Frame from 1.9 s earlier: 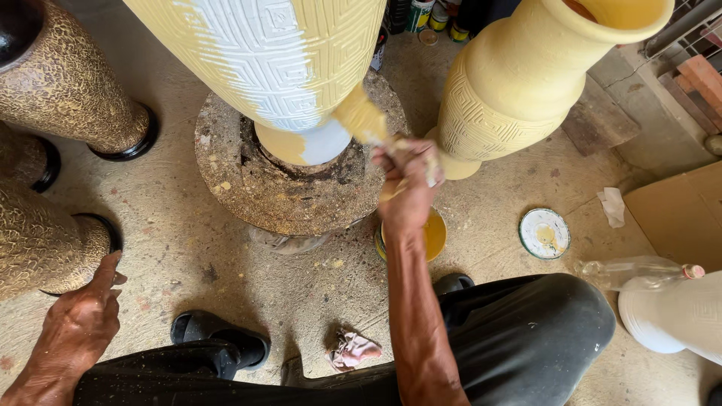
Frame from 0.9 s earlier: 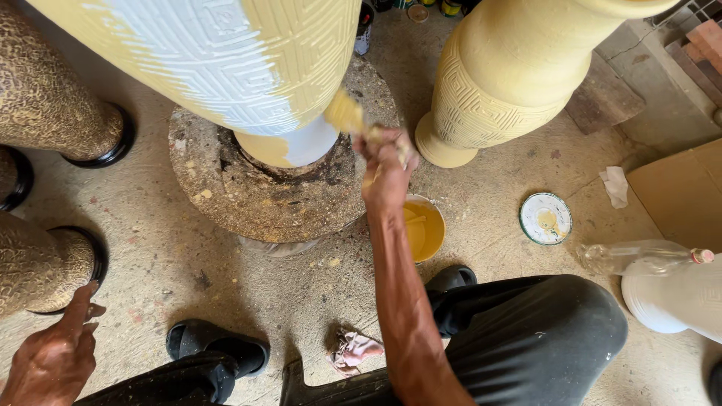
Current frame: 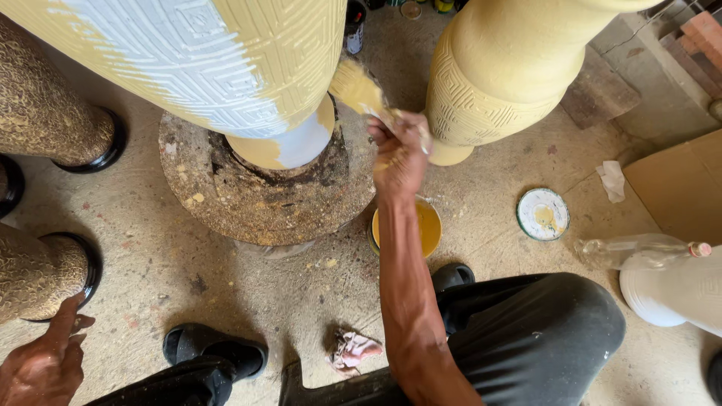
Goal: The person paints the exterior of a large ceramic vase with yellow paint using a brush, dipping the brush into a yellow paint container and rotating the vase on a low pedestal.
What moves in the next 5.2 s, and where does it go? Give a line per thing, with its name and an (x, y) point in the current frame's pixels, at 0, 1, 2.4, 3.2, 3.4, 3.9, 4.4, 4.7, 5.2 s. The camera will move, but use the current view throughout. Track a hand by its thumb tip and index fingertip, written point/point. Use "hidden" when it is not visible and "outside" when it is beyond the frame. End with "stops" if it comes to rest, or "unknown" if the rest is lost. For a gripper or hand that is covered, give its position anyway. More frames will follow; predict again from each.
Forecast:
paintbrush with yellow bristles: (377, 107) (348, 111) (308, 164) (305, 184) (354, 157) (410, 163) (334, 173) (351, 156) (373, 142)
left hand: (74, 344)/(84, 298) (68, 345)/(77, 305) (61, 340)/(90, 288) (139, 312)/(131, 274) (116, 320)/(104, 282) (130, 261)/(107, 225) (267, 249)/(261, 214) (265, 247)/(260, 215) (264, 242)/(261, 221)
right hand: (395, 127)/(396, 123) (362, 119)/(357, 115) (323, 167)/(323, 169) (329, 179)/(327, 175) (369, 158)/(370, 154) (440, 178)/(436, 168) (347, 172)/(348, 170) (359, 164)/(368, 162) (383, 148)/(396, 151)

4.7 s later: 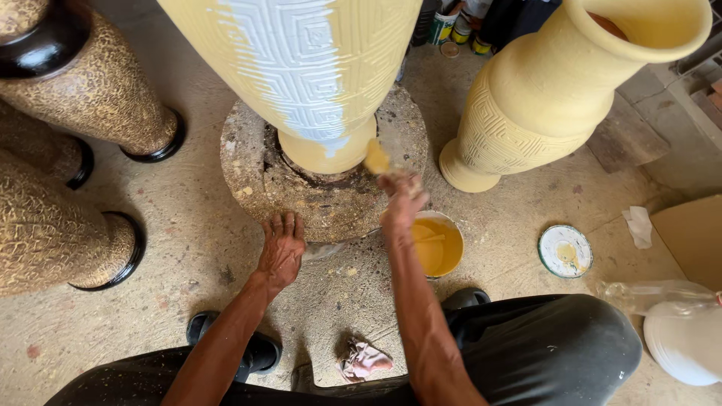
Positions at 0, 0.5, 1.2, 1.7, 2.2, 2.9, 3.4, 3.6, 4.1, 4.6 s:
paintbrush with yellow bristles: (387, 169) (409, 159) (361, 193) (391, 180) (393, 168) (369, 166) (397, 139) (357, 173) (373, 156) (372, 157)
large yellow and white patterned vase: (305, 65) (305, 65) (311, 83) (310, 97) (311, 98) (316, 93) (303, 83) stops
left hand: (295, 246)/(295, 215) (296, 241)/(295, 221) (296, 244)/(296, 221) (308, 246)/(304, 223) (322, 246)/(318, 227) (308, 252)/(323, 226) (230, 273)/(234, 250) (222, 271)/(214, 243) (233, 268)/(228, 243) (229, 269)/(231, 242)
right hand: (394, 177)/(402, 177) (418, 165)/(428, 170) (373, 196)/(371, 200) (406, 186)/(404, 185) (405, 176)/(405, 178) (373, 172)/(375, 175) (410, 145)/(412, 148) (375, 174)/(373, 175) (386, 163)/(384, 163) (382, 170)/(382, 167)

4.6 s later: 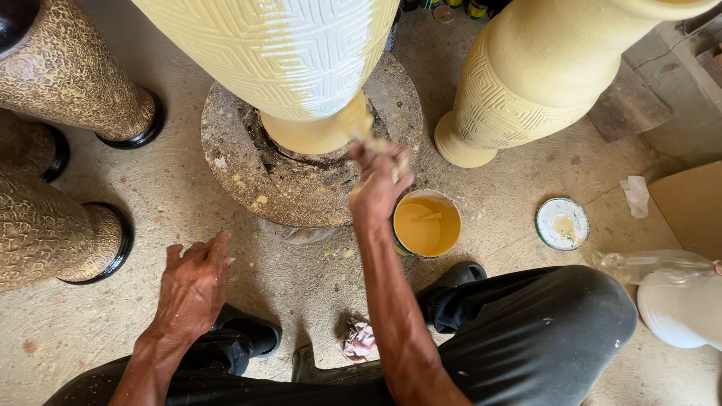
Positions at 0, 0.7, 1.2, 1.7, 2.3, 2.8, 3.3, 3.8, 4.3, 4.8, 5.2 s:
paintbrush with yellow bristles: (365, 138) (333, 165) (360, 163) (367, 153) (330, 160) (328, 163) (389, 123) (404, 123) (393, 125) (347, 155) (351, 168)
left hand: (221, 260)/(221, 233) (228, 259)/(230, 232) (223, 262)/(231, 234) (221, 266)/(231, 233) (223, 270)/(234, 236) (225, 264)/(236, 241) (222, 267)/(236, 240) (226, 268)/(239, 238) (229, 274)/(244, 244) (232, 270)/(244, 241) (234, 268)/(249, 244)
right hand: (376, 151)/(375, 148) (359, 176)/(357, 166) (388, 165)/(387, 166) (390, 161)/(390, 157) (358, 165)/(356, 159) (348, 177)/(347, 170) (409, 146)/(411, 144) (413, 137)/(410, 136) (402, 136)/(402, 135) (358, 154)/(358, 156) (364, 164)/(363, 169)

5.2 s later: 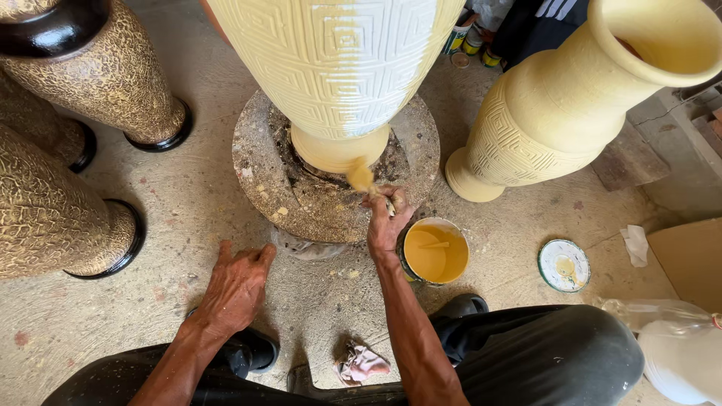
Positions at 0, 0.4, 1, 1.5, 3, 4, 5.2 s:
paintbrush with yellow bristles: (370, 188) (500, 206) (430, 240) (420, 245) (474, 242) (430, 185) (434, 174)
right hand: (383, 186)/(381, 190) (536, 205)/(533, 211) (424, 241)/(426, 238) (415, 250)/(417, 245) (516, 243)/(502, 247) (468, 190)/(456, 183) (450, 195)/(460, 193)

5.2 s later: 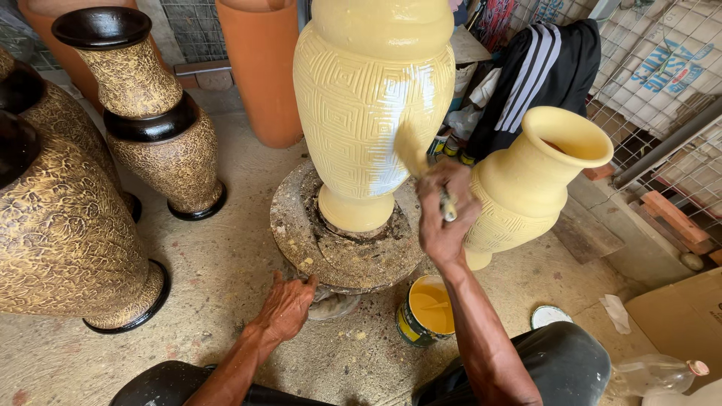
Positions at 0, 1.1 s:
paintbrush with yellow bristles: (424, 173) (495, 46)
right hand: (431, 180)/(436, 182) outside/(534, 23)

